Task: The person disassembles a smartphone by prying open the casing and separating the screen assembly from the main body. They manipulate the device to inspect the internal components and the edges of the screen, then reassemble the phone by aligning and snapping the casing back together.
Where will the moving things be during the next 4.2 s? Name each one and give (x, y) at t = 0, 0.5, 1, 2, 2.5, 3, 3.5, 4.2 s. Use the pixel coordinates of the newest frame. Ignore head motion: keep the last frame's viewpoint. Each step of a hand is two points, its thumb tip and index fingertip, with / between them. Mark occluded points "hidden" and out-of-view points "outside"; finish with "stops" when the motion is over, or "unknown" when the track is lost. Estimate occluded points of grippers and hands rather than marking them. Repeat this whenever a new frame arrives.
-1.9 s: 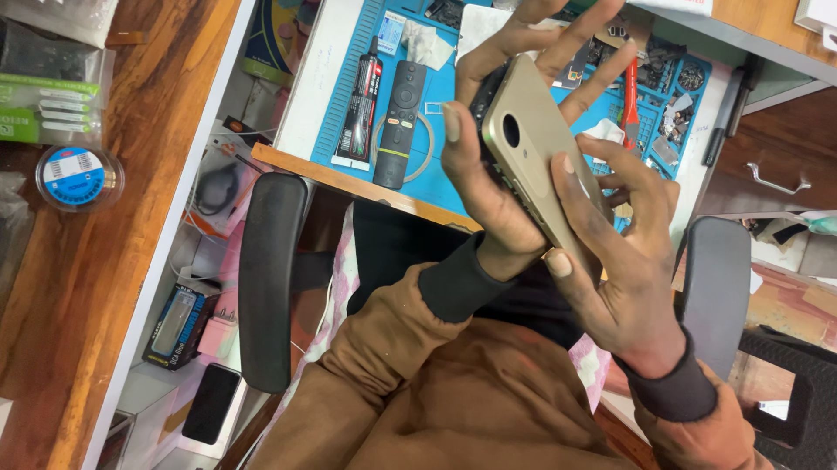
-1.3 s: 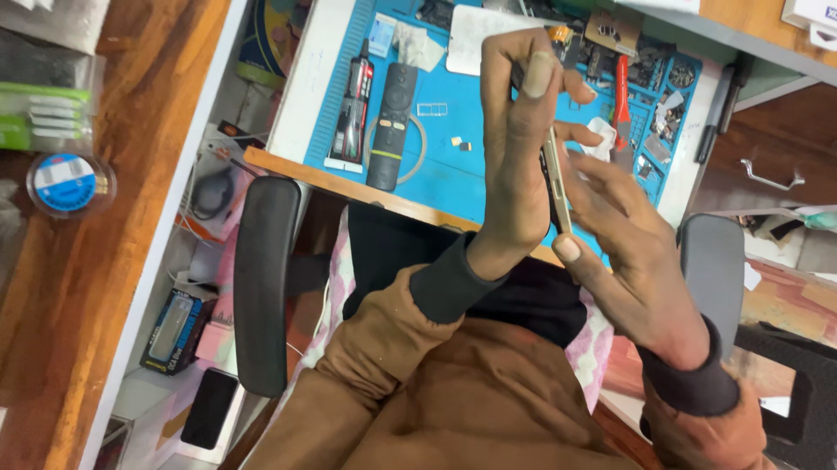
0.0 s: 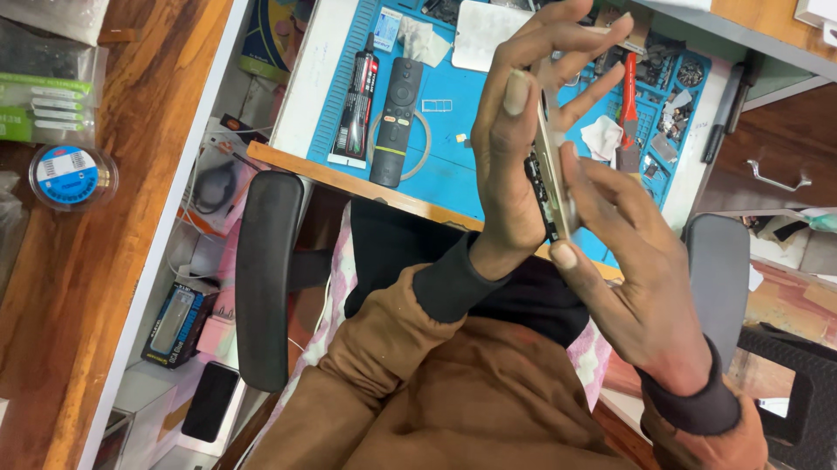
black smartphone body with screen: (538, 176) (546, 182) (568, 207) (562, 276) (573, 260) (547, 218) (545, 177) (496, 203)
gold phone back cover with green inside: (556, 170) (649, 228) (777, 267) (782, 265) (789, 240) (727, 167) (613, 156) (664, 188)
left hand: (513, 92)/(576, 74) (503, 125)/(569, 77) (581, 192)/(507, 121) (561, 345)/(569, 293) (576, 330)/(586, 279) (571, 267)/(563, 204) (599, 194)/(513, 53) (439, 177)/(493, 100)
right hand: (556, 250)/(571, 173) (673, 360)/(666, 176) (791, 380)/(752, 221) (681, 352)/(709, 229) (700, 328)/(721, 205) (676, 303)/(709, 181) (599, 231)/(618, 179) (667, 320)/(654, 198)

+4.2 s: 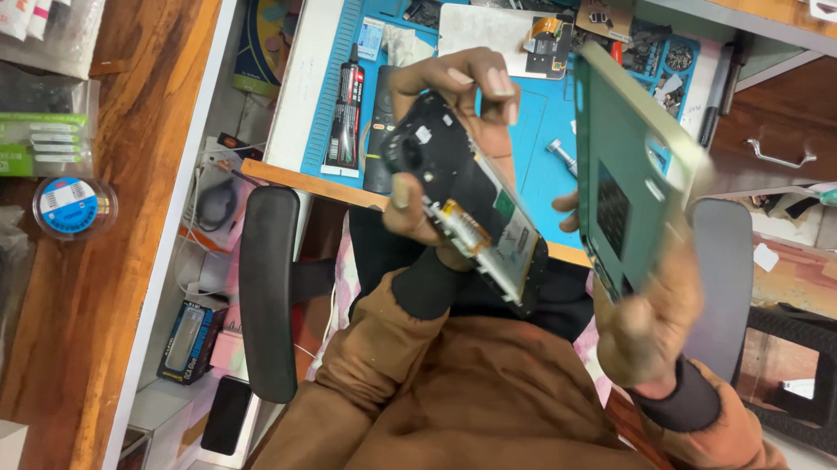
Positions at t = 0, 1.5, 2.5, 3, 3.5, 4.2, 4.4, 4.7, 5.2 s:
black smartphone body with screen: (468, 202) (519, 190) (498, 206) (500, 210) (493, 216) (487, 190) (489, 190) (490, 194) (496, 194)
gold phone back cover with green inside: (630, 176) (666, 155) (675, 169) (675, 195) (663, 171) (502, 183) (504, 186) (501, 191) (510, 191)
left hand: (408, 182)/(459, 102) (495, 107)/(489, 92) (506, 175)/(480, 109) (506, 178)/(488, 125) (490, 176)/(483, 122) (498, 170)/(490, 90) (503, 172)/(497, 94) (496, 155)/(509, 105) (486, 125)/(503, 110)
right hand: (638, 308)/(626, 187) (667, 265)/(593, 182) (682, 287)/(585, 190) (676, 329)/(576, 214) (659, 271)/(611, 172) (527, 264)/(514, 172) (527, 262)/(515, 171) (521, 264)/(508, 176) (518, 247)/(495, 196)

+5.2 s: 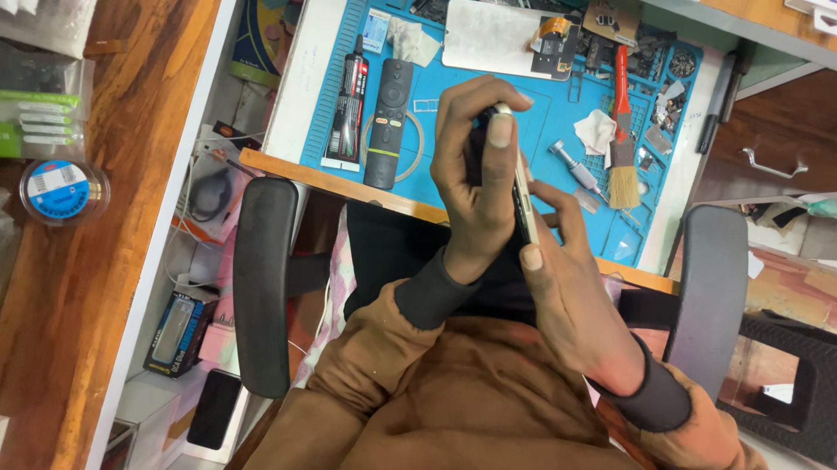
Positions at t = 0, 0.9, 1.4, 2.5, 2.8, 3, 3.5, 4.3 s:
black smartphone body with screen: (507, 196) (523, 165) (513, 181) (571, 214) (578, 225) (568, 218) (561, 208) (562, 217)
gold phone back cover with green inside: (522, 193) (543, 155) (528, 166) (576, 206) (581, 216) (573, 209) (566, 198) (566, 209)
left hand: (501, 126)/(518, 111) (467, 96)/(509, 90) (449, 151)/(453, 124) (512, 229)/(490, 158) (467, 191)/(492, 181) (466, 184)/(485, 173) (533, 186)/(558, 168) (530, 205)/(548, 192)
right hand: (530, 251)/(505, 197) (548, 221)/(565, 219) (562, 224)/(578, 208) (680, 216)/(670, 205) (678, 222)/(666, 208) (657, 240)/(657, 203) (624, 210)/(626, 204) (639, 222)/(642, 210)

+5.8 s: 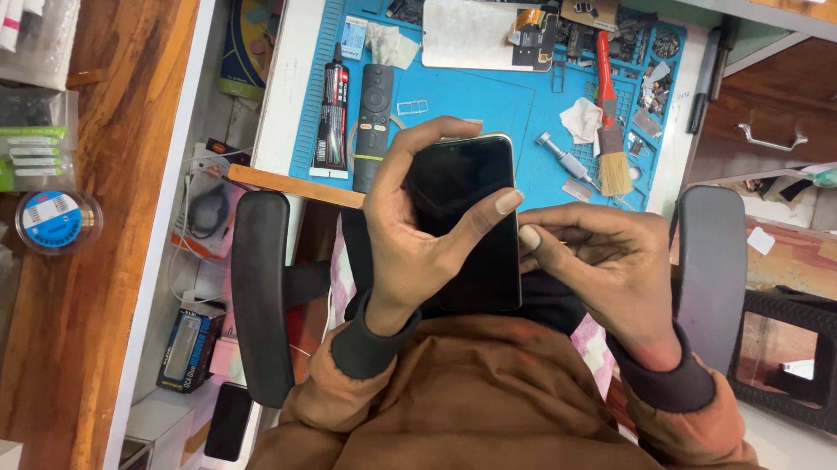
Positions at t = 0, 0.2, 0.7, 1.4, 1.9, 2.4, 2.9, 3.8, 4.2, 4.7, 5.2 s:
black smartphone body with screen: (471, 225) (469, 228) (486, 219) (469, 208) (480, 190) (442, 207) (457, 227) (472, 239) (475, 241) (464, 228) (473, 237)
gold phone back cover with green inside: (517, 225) (515, 228) (533, 219) (511, 208) (529, 183) (449, 194) (465, 215) (507, 244) (516, 246) (498, 231) (508, 243)
left hand: (511, 196)/(472, 141) (511, 203)/(479, 144) (538, 184)/(503, 136) (515, 175)/(483, 125) (532, 151)/(495, 103) (401, 157)/(357, 118) (407, 185)/(353, 133) (508, 221)/(473, 155) (528, 214)/(498, 156) (500, 169)/(483, 140) (520, 198)/(501, 154)
right hand: (530, 236)/(519, 219) (530, 235)/(517, 220) (541, 225)/(543, 213) (519, 232)/(510, 215) (520, 207)/(525, 213) (508, 281)/(507, 248) (525, 273)/(515, 220) (518, 268)/(518, 266) (526, 267)/(526, 267) (518, 254)/(505, 243) (517, 245)/(514, 255)

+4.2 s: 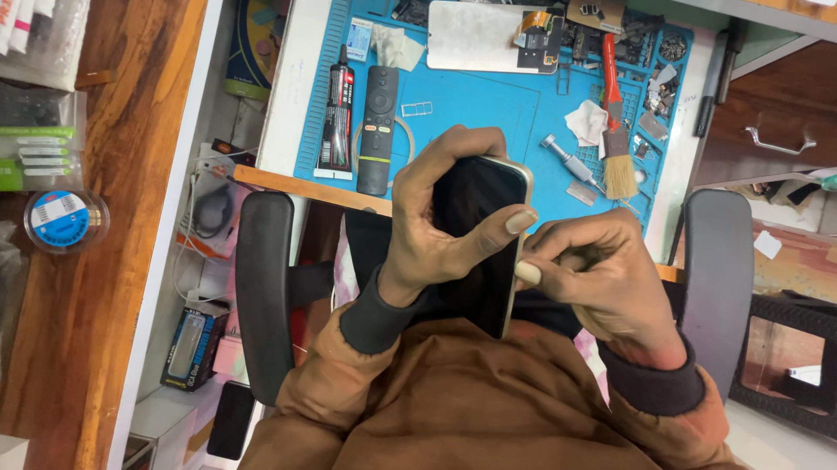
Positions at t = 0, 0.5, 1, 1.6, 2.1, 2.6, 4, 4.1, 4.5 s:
black smartphone body with screen: (477, 245) (466, 233) (475, 241) (471, 240) (467, 236) (468, 227) (485, 241) stops
gold phone back cover with green inside: (518, 251) (500, 235) (510, 247) (506, 245) (505, 239) (510, 231) (520, 246) (526, 247) (527, 247)
left hand: (529, 219)/(500, 162) (502, 175)/(485, 146) (522, 203)/(503, 160) (514, 193)/(497, 159) (513, 191)/(493, 153) (523, 190)/(485, 141) (514, 198)/(485, 160) (523, 203)/(495, 164) (529, 200)/(505, 165)
right hand: (528, 271)/(528, 271) (520, 259)/(507, 247) (520, 249)/(516, 259) (517, 257)/(510, 254) (517, 252)/(502, 232) (517, 253)/(521, 223) (531, 263)/(521, 248) (533, 262)/(527, 248) (535, 256)/(528, 253)

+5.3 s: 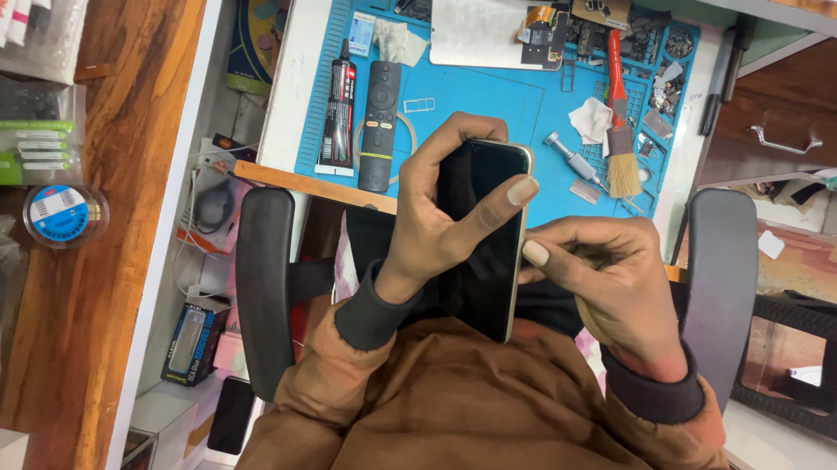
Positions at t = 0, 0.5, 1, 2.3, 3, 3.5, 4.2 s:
left hand: (530, 192)/(507, 160) (533, 196)/(512, 165) (534, 196)/(511, 159) (529, 200)/(513, 166) (505, 173)/(480, 153) (513, 180)/(488, 158) (516, 199)/(498, 171)
right hand: (535, 250)/(524, 246) (532, 250)/(526, 249) (529, 246)/(520, 243) (529, 256)/(521, 254) (522, 228)/(481, 200) (527, 232)/(482, 235) (522, 249)/(488, 236)

